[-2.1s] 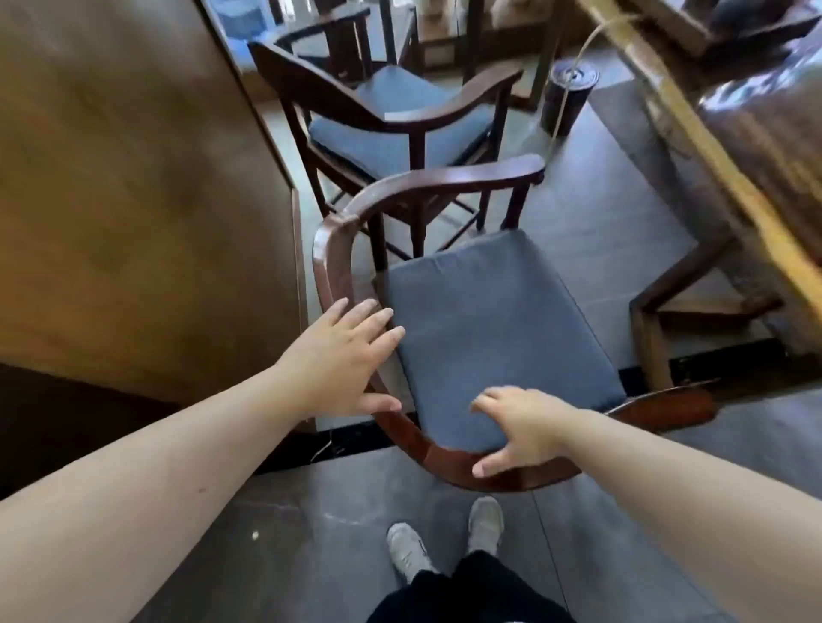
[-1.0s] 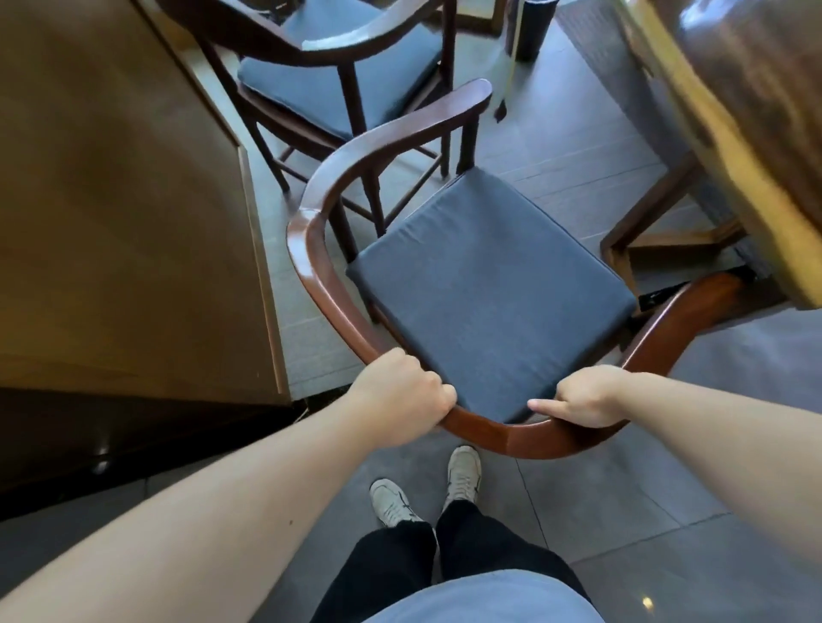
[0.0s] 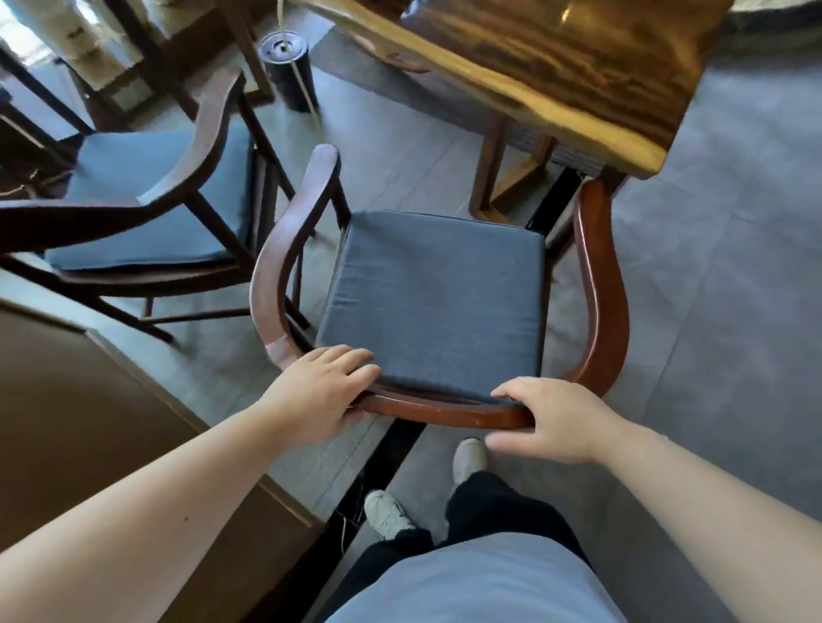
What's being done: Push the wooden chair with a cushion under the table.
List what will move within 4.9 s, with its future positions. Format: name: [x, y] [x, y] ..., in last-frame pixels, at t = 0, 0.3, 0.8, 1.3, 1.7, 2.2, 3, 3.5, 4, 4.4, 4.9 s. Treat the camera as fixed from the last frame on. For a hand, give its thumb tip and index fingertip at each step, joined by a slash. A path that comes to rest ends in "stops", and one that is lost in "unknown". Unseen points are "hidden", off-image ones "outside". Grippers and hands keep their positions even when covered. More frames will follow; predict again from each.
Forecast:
wooden armchair with blue cushion: [437, 302] [437, 298] [418, 251] [401, 235] [407, 242] [420, 242] [427, 237] [426, 237] [424, 235] [428, 243] [428, 247]
left hand: [359, 417]/[373, 374] [355, 398]/[347, 390] [298, 299]/[303, 289] [282, 270]/[295, 268] [325, 319]/[321, 303] [348, 321]/[346, 302] [340, 289]/[343, 274] [325, 269]/[323, 260] [318, 256]/[312, 247] [314, 254]/[313, 244] [305, 264]/[309, 250]
right hand: [484, 437]/[486, 395] [500, 431]/[488, 410] [407, 355]/[405, 340] [389, 337]/[384, 318] [467, 360]/[467, 349] [501, 343]/[492, 339] [455, 328]/[436, 297] [453, 324]/[456, 318] [432, 316]/[429, 312] [423, 313]/[421, 310] [405, 318]/[413, 317]

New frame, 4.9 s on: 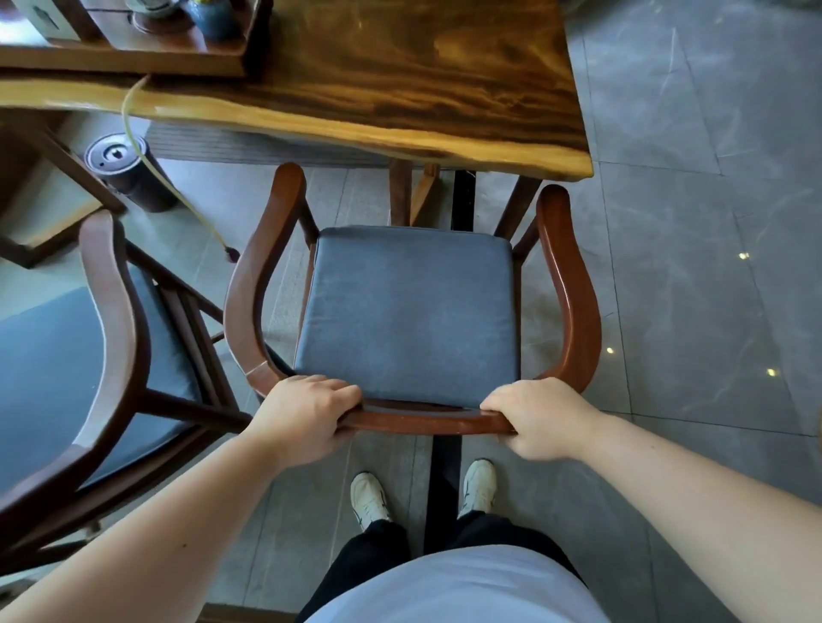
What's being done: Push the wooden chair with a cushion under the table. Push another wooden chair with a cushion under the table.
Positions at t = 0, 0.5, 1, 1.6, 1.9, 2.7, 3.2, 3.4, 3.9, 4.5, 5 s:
wooden armchair with blue cushion: [411, 316] [386, 310] stops
wooden armchair with blue cushion: [84, 379] [84, 379] [84, 379] [84, 379] [84, 379] [68, 394] [100, 352] [119, 329] [139, 300] [92, 298] [98, 300]
left hand: [352, 431]/[348, 412] [332, 459]/[298, 392] [110, 539]/[56, 500] [2, 582]/outside [3, 546]/outside outside outside outside [5, 423]/[7, 402] outside outside
right hand: [490, 435]/[497, 429] [414, 446]/[374, 380] [235, 447]/[167, 400] [128, 450]/[48, 425] [137, 423]/[50, 419] [142, 398]/[140, 386] [166, 384]/[167, 368] [175, 376]/[180, 360] [172, 369]/[188, 340] outside [8, 451]/[20, 421]

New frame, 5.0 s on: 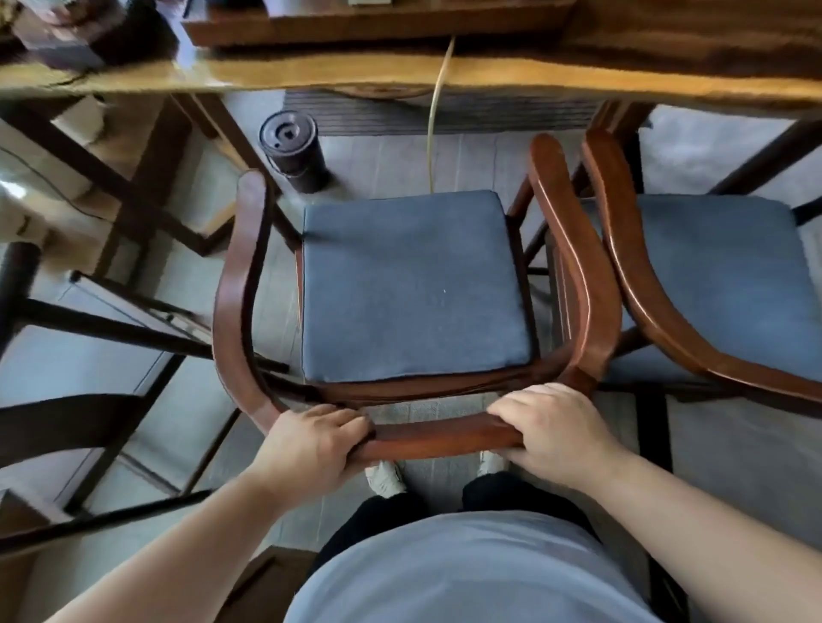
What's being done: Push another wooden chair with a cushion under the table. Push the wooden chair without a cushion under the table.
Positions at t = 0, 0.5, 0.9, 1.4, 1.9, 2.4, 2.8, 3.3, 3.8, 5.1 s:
wooden armchair with blue cushion: [414, 289] [394, 267] [395, 262] [405, 262] [402, 267] [326, 261] stops
wooden chair without cushion: [71, 385] [71, 385] [71, 385] [71, 385] [71, 385] [71, 385] [71, 385] [71, 385] [71, 385] [22, 375]
left hand: [378, 454]/[361, 434] [299, 397]/[292, 379] [310, 391]/[302, 374] [338, 387]/[326, 373] [340, 398]/[329, 381] [323, 372]/[312, 339] [205, 355]/[165, 324] outside outside outside
right hand: [504, 453]/[501, 422] [411, 414]/[435, 395] [426, 399]/[447, 381] [449, 388]/[470, 376] [449, 402]/[463, 384] [391, 398]/[399, 318] [286, 331]/[276, 257] [103, 364]/[92, 306] outside outside

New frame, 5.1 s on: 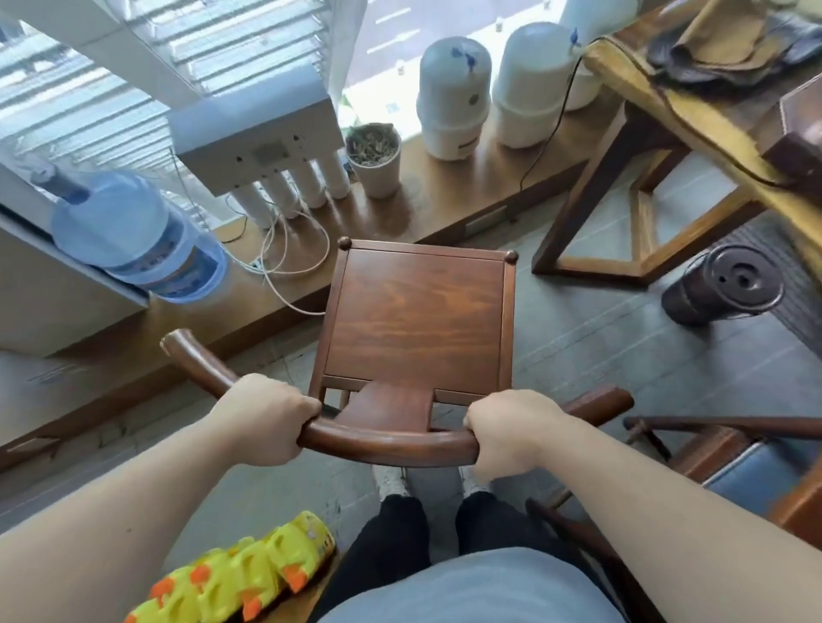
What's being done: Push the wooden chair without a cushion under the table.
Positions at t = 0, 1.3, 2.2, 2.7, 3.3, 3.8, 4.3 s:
wooden chair without cushion: [417, 321] [454, 311] [531, 368] [546, 372] [558, 353] [573, 355] [577, 360]
left hand: [297, 433]/[303, 424] [301, 347]/[312, 345] [399, 332]/[419, 335] [424, 350]/[426, 352] [447, 306]/[451, 314] [470, 323]/[473, 326] [477, 318]/[481, 329]
right hand: [483, 466]/[481, 452] [440, 457]/[449, 448] [482, 523]/[496, 507] [545, 549]/[549, 536] [551, 494]/[558, 487] [603, 514]/[605, 500] [605, 516]/[602, 499]

